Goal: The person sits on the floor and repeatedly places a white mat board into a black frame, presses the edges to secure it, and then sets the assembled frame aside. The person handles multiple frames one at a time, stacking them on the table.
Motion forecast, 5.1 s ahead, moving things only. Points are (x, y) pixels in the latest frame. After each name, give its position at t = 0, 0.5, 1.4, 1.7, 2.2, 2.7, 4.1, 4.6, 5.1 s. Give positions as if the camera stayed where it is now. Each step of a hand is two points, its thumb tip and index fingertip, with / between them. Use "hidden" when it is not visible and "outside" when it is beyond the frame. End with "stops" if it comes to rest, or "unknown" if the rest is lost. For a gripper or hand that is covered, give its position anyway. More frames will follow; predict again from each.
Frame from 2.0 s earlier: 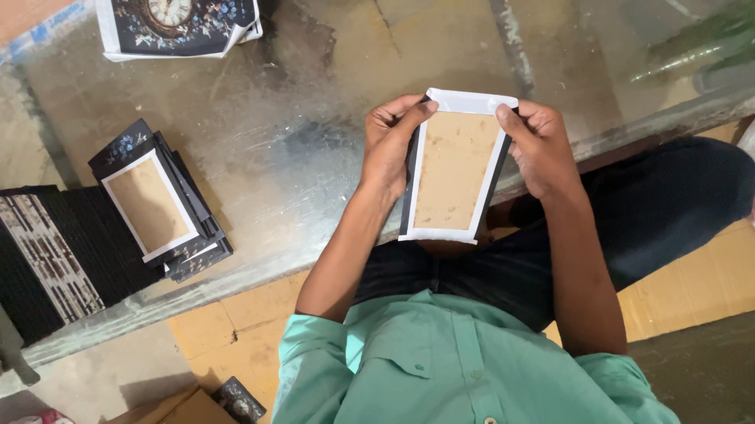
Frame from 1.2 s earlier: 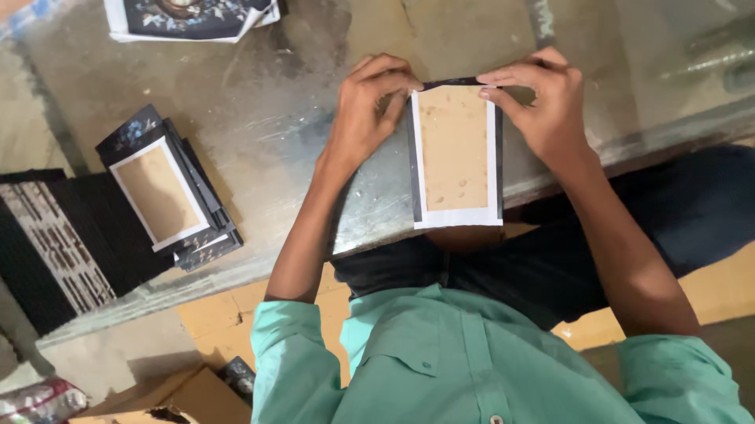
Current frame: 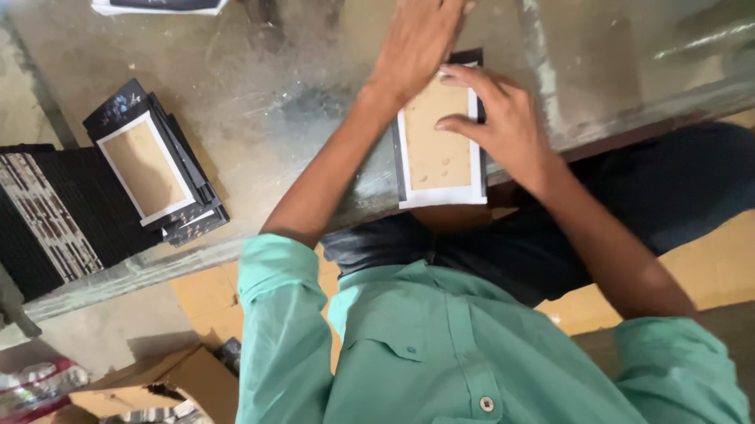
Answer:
board wrapped in black clock-print paper: (439, 132) (433, 133) (441, 142) (465, 101) (492, 112) (482, 111) (450, 148) (445, 155) (442, 154)
left hand: (438, 24)/outside (507, 14)/outside (473, 60)/(437, 46) (428, 38)/(416, 50) (455, 142)/(460, 112) (433, 44)/(457, 58) (443, 76)/(452, 51) (520, 43)/outside unknown
right hand: (438, 127)/(448, 67) (444, 126)/(541, 30) (429, 158)/(516, 30) (471, 115)/(622, 36) (529, 96)/(525, 71) (577, 43)/(538, 52) (458, 154)/(463, 101) (458, 157)/(533, 71) (441, 203)/(504, 99)

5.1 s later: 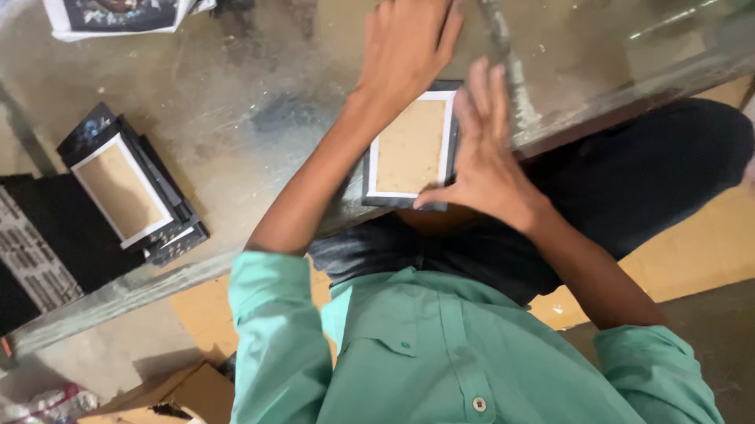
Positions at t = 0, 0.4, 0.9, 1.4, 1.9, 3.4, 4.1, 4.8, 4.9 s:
board wrapped in black clock-print paper: (413, 146) (270, 161) (110, 179) (110, 172) stops
board wrapped in black clock-print paper: (118, 12) (113, 5) (109, 1) outside outside (377, 116) (377, 110) (362, 134) (357, 132)
right hand: (416, 195)/(471, 87) (466, 143)/(556, 91) (465, 143)/(529, 76) (437, 135)/(473, 71) (420, 158)/(462, 69) (429, 82)/(418, 67) (405, 128)/(457, 31) (376, 152)/(375, 74) (386, 145)/(416, 62)

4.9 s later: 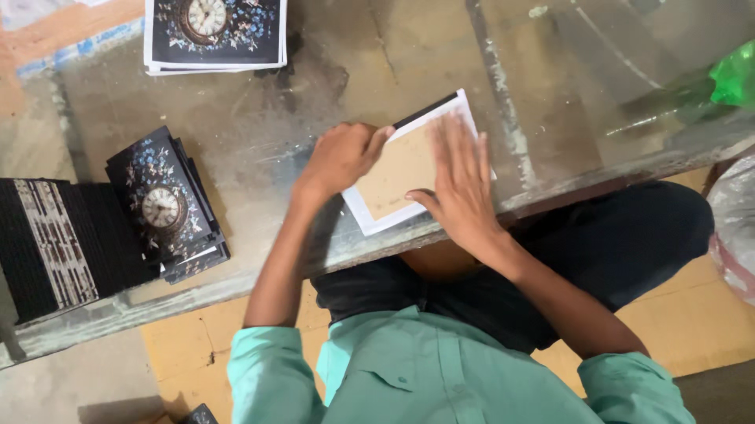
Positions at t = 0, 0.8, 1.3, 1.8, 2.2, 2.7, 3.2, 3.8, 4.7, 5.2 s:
board wrapped in black clock-print paper: (407, 165) (438, 193) (439, 169) (433, 168) (433, 148) (439, 190) (432, 194) stops
left hand: (387, 135)/(374, 138) (392, 179)/(421, 157) (399, 188)/(416, 148) (357, 172)/(361, 154) (404, 152)/(385, 171) (402, 137)/(422, 148) (399, 140)/(410, 143) (396, 161)/(406, 134) (421, 183)/(426, 159) (450, 139)/(465, 111)
right hand: (412, 190)/(446, 126) (466, 166)/(455, 144) (458, 155)/(453, 146) (449, 175)/(505, 111) (451, 169)/(532, 96) (485, 127)/(466, 138) (463, 143)/(459, 140) (452, 156)/(454, 141) (439, 199)/(440, 145) (436, 190)/(446, 159)

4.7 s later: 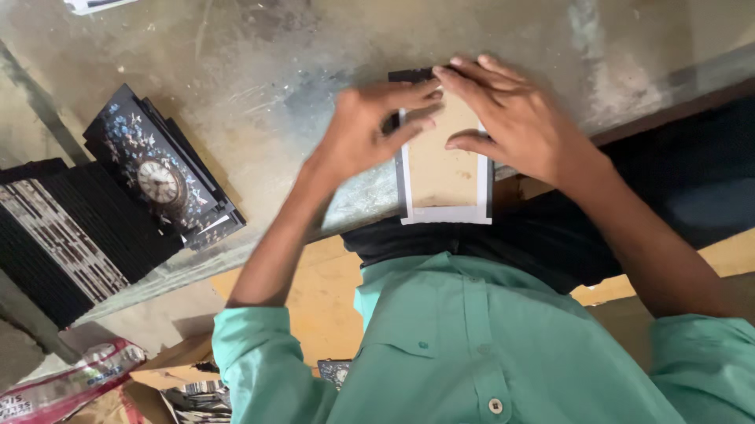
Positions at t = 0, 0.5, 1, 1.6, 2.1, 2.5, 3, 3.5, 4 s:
board wrapped in black clock-print paper: (444, 151) (440, 145) (425, 143) (440, 138) (492, 123) (470, 120) (467, 134) (432, 144) (433, 152)
left hand: (423, 124)/(429, 86) (462, 49)/(481, 1) outside (464, 69)/(443, 67) (453, 114)/(468, 90) (420, 60)/(452, 65) (432, 77)/(446, 74) (407, 77)/(413, 65) (417, 131)/(415, 39)
right hand: (446, 147)/(442, 72) (441, 135)/(453, 91) (437, 132)/(530, 35) (448, 149)/(583, 40) (552, 66)/(531, 40) (573, 42)/(525, 52) (510, 77)/(498, 71) (480, 104)/(476, 69) (477, 99)/(472, 90)

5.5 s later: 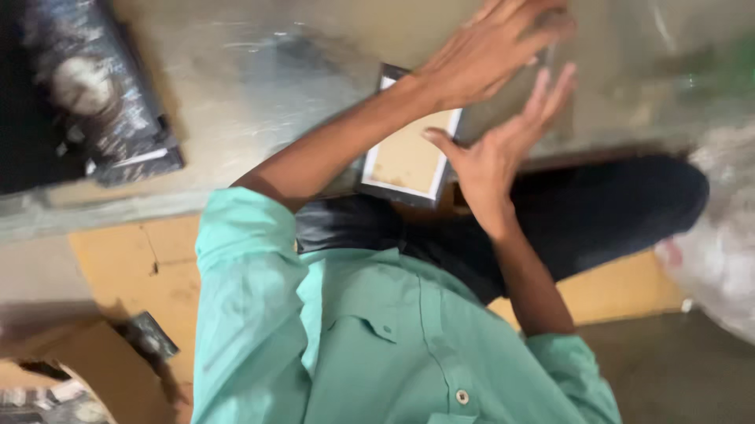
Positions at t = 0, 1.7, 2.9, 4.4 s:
board wrapped in black clock-print paper: (410, 139) (409, 135) (315, 38) (130, 70)
right hand: (429, 128)/(550, 75) (425, 123)/(523, 48) (443, 129)/(528, 69) (476, 114)/(523, 68)

